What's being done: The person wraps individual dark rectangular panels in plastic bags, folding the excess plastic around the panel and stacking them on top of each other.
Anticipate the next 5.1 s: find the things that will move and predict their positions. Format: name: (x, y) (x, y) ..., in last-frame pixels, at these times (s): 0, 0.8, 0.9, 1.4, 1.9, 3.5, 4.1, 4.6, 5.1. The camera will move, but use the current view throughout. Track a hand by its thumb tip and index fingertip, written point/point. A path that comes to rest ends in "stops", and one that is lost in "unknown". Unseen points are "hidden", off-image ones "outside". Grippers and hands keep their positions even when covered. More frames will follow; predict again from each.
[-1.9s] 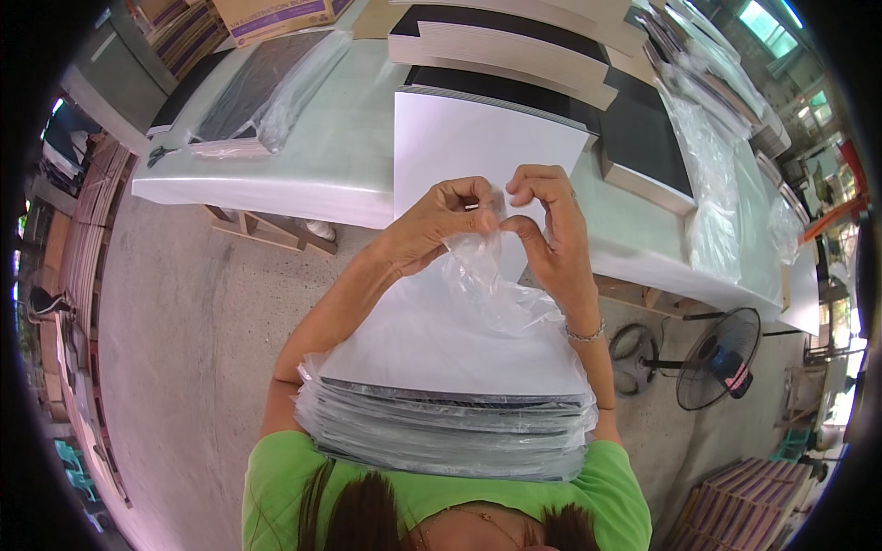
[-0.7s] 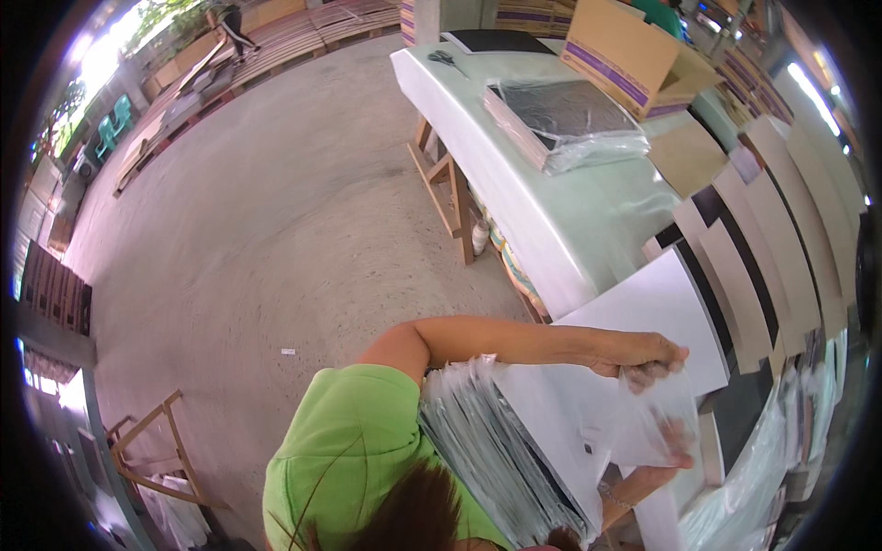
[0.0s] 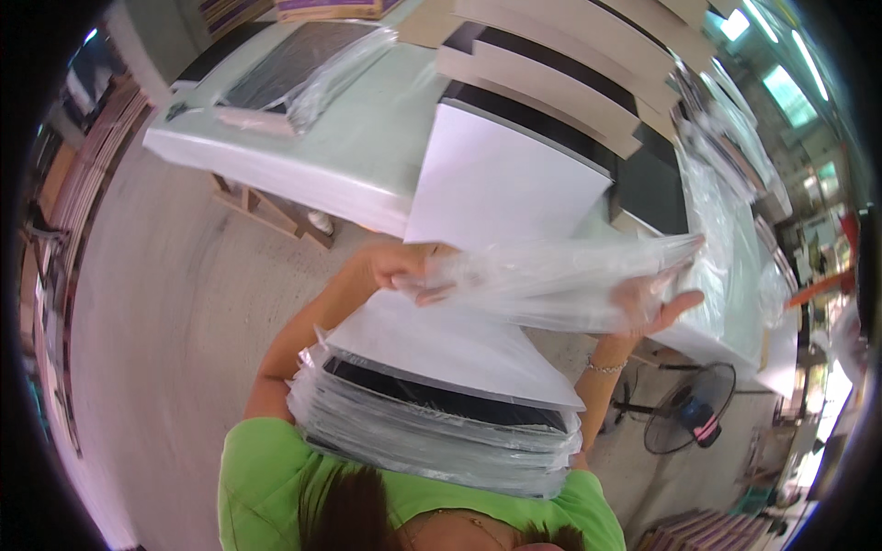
clear plastic bag: (551, 282) (509, 177) (515, 163) (499, 183) (454, 303) (447, 349) stops
black and white panel: (499, 186) (499, 186) (499, 186) (475, 228) (455, 303) (448, 347) stops
left hand: (418, 269)/(457, 266) (423, 150)/(427, 126) (420, 140)/(438, 108) (397, 168)/(435, 131) (386, 256)/(406, 249) (338, 200)/(342, 195) (395, 219)/(401, 217) (389, 247)/(396, 244) (380, 258)/(387, 252)
right hand: (701, 294)/(686, 236) (598, 233)/(611, 210) (607, 221)/(618, 193) (625, 236)/(628, 202) (560, 308)/(552, 289) (714, 282)/(717, 282) (704, 295)/(704, 293) (705, 284)/(703, 287) (710, 281)/(705, 284)

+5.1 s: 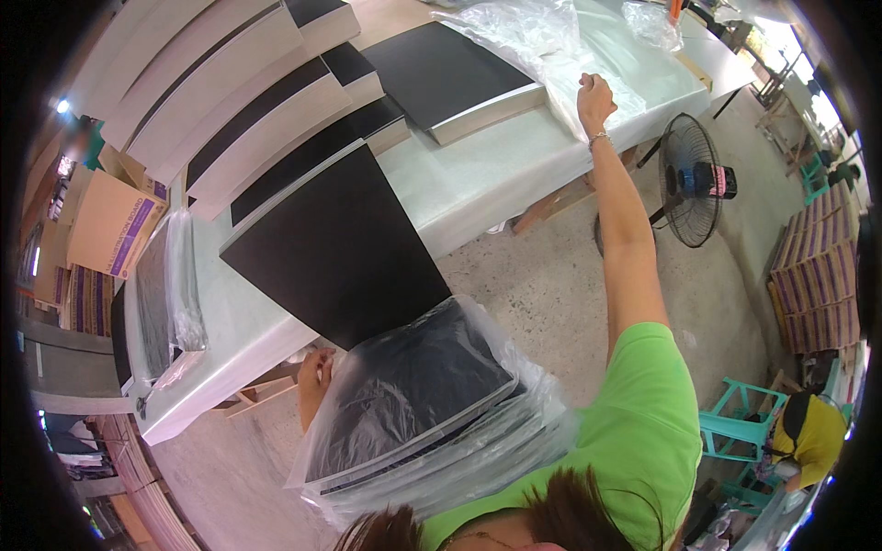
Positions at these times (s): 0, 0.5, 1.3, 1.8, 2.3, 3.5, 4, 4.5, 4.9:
clear plastic bag: hidden hidden hidden (578, 93) (489, 193) (374, 295) (367, 294) (363, 304) (364, 332)
left hand: (329, 362)/(329, 353) (336, 364)/(337, 355) (334, 368)/(334, 360) (298, 360)/(298, 351) (400, 296)/(352, 225) (327, 293)/(321, 274) (342, 282)/(335, 271) (332, 284)/(337, 284) (345, 297)/(357, 300)
right hand: (581, 77)/(580, 83) (582, 92)/(583, 93) (572, 86)/(577, 89) (592, 53)/(589, 53) (370, 267)/(365, 258) (407, 212)/(393, 200) (391, 202)/(386, 221) (374, 251)/(379, 239) (366, 295)/(364, 273)

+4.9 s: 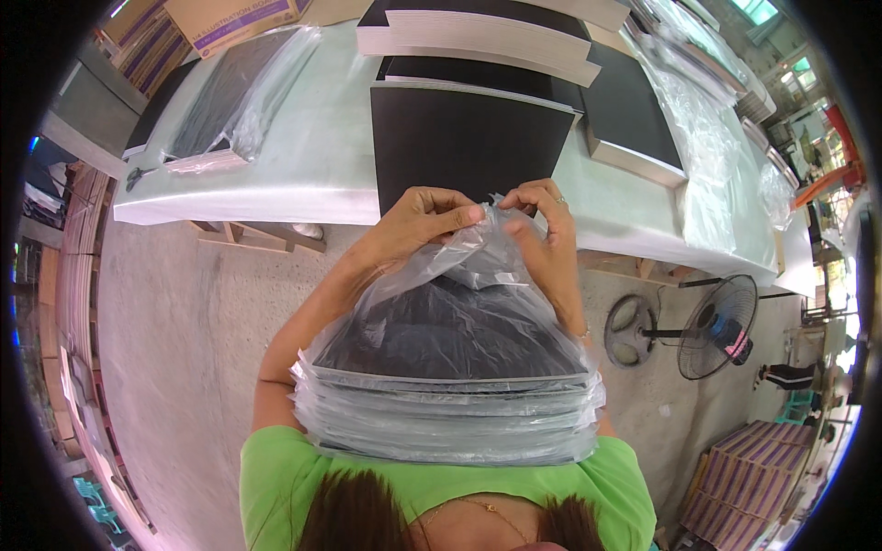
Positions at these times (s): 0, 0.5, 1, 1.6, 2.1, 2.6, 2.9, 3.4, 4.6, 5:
clear plastic bag: (469, 255) (483, 246) (502, 253) (453, 280) (459, 284) (466, 287) (473, 283) (486, 276) (487, 254) (441, 233)
left hand: (483, 214)/(479, 224) (477, 218)/(480, 229) (344, 175)/(354, 172) (477, 241)/(474, 242) (482, 238)/(476, 240) (482, 246)/(470, 240) (472, 234)/(464, 234) (474, 229)/(467, 238) (414, 187)/(442, 217) (364, 159)/(416, 161)
right hand: (495, 225)/(507, 207) (503, 224)/(511, 211) (663, 328)/(666, 323) (493, 270)/(505, 225) (505, 248)/(495, 228) (508, 243)/(494, 229) (508, 241)/(500, 224) (499, 244)/(489, 234) (601, 251)/(558, 232) (566, 286)/(534, 254)

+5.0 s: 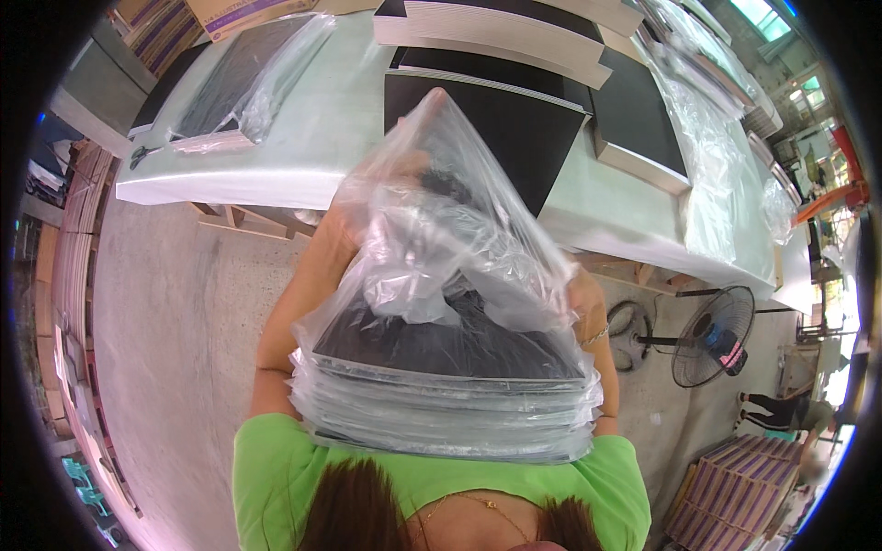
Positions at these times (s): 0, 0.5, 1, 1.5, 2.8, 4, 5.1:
clear plastic bag: (448, 220) (506, 234) (519, 249) (479, 149) (456, 304) (469, 334) (469, 334)
black and white panel: (480, 145) (480, 145) (480, 145) (480, 145) (456, 300) (469, 332) (469, 332)
clear plastic bag: hidden hidden (540, 297) (540, 297) hidden (553, 249) (537, 269)
left hand: (377, 142)/(428, 148) (375, 221)/(417, 205) (392, 269)/(441, 255) (361, 136)/(370, 112) (373, 256)/(383, 253) (529, 177)/(531, 157) (553, 227)/(541, 224)
right hand: (568, 281)/(537, 249) (594, 238)/(566, 211) (636, 234)/(588, 180) (584, 178)/(614, 153) (528, 281)/(523, 282) (568, 212)/(600, 144) (559, 231)/(559, 198)

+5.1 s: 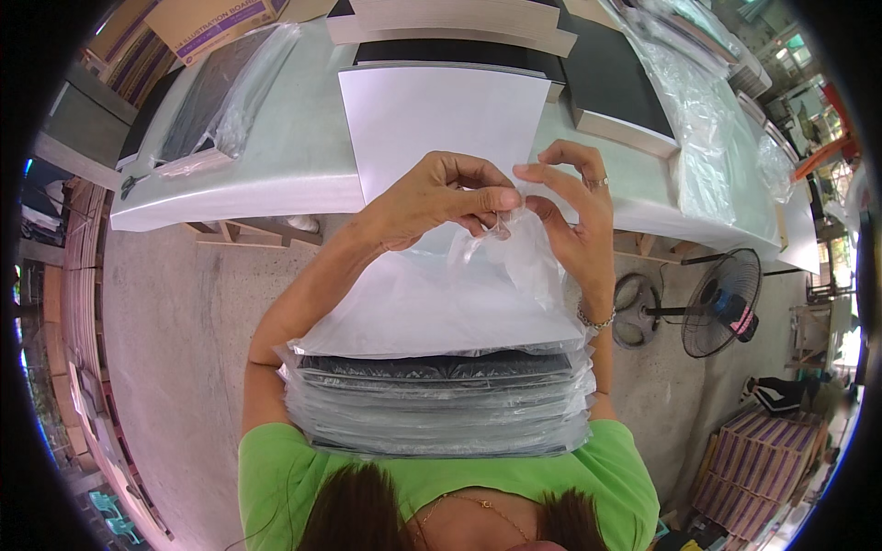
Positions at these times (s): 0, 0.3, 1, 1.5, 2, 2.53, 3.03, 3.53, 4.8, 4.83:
clear plastic bag: (510, 248) (506, 256) (504, 266) (507, 261) (504, 254) (503, 266) (509, 260) (512, 241) (494, 226) (493, 226)
left hand: (518, 202)/(509, 201) (517, 221)/(507, 214) (505, 195)/(508, 219) (496, 188)/(511, 213) (491, 182)/(520, 207) (497, 184)/(522, 206) (485, 172)/(501, 209) (501, 202)/(480, 195) (489, 208)/(484, 202) (489, 210)/(483, 203)
right hand: (531, 206)/(522, 170) (520, 218)/(521, 204) (509, 214)/(518, 199) (515, 204)/(519, 189) (521, 204)/(524, 191) (512, 215)/(506, 188) (514, 208)/(523, 197) (534, 195)/(540, 186) (502, 218)/(508, 186) (500, 218)/(506, 188)

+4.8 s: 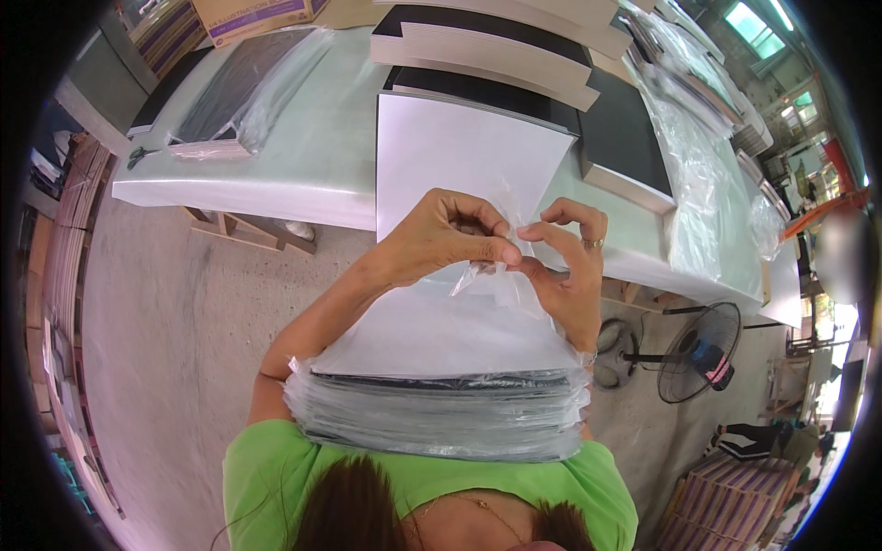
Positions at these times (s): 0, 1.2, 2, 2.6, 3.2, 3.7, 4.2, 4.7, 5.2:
clear plastic bag: (503, 264) (500, 272) (528, 268) (536, 266) (480, 243) (514, 231) (461, 180) (469, 144) (453, 213)
black and white panel: (462, 168) (462, 168) (462, 168) (462, 168) (462, 168) (462, 168) (462, 168) (455, 202) (448, 240)
left hand: (508, 251)/(502, 244) (509, 233)/(516, 252) (497, 215)/(496, 246) (503, 202)/(501, 216) (363, 109)/(407, 101) (394, 242)/(432, 218) (357, 158)/(366, 139) (352, 141)/(381, 99) (340, 198)/(370, 178)
right hand: (514, 259)/(525, 234) (511, 257)/(513, 250) (564, 255)/(568, 253) (541, 223)/(539, 229) (594, 250)/(544, 244) (672, 231)/(643, 179) (578, 207)/(566, 193) (585, 174)/(581, 134) (585, 232)/(569, 211)

